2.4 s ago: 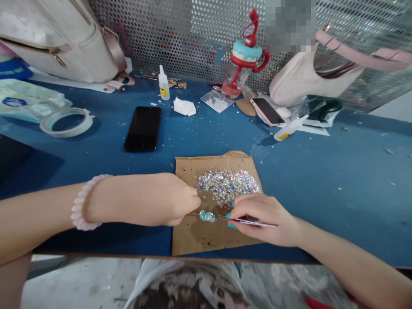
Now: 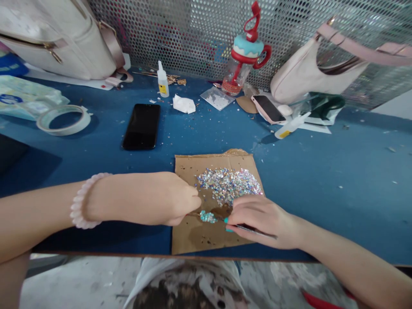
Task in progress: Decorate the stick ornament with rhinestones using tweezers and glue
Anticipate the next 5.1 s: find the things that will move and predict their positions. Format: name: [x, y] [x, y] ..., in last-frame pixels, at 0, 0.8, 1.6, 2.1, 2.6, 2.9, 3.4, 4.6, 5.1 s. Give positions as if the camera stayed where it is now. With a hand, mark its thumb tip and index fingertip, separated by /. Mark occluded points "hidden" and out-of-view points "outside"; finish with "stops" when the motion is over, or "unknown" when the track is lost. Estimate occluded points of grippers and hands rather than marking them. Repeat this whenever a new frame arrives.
gold stick ornament with turquoise rhinestones: [204, 216] [211, 212] [216, 220] [216, 220] [217, 220] [220, 220] stops
metal tweezers: [248, 227] [266, 179] [259, 164] [261, 163] [254, 165] [253, 165] stops
left hand: [183, 208]/[180, 214] [189, 204]/[191, 211] [191, 207]/[198, 216] [192, 207]/[199, 215] [193, 208]/[200, 216] [195, 207]/[202, 215] [198, 208]/[204, 217] stops
right hand: [232, 226]/[231, 229] [248, 182]/[248, 182] [248, 166]/[247, 168] [251, 166]/[249, 167] [244, 167]/[243, 169] [243, 169]/[241, 169] stops

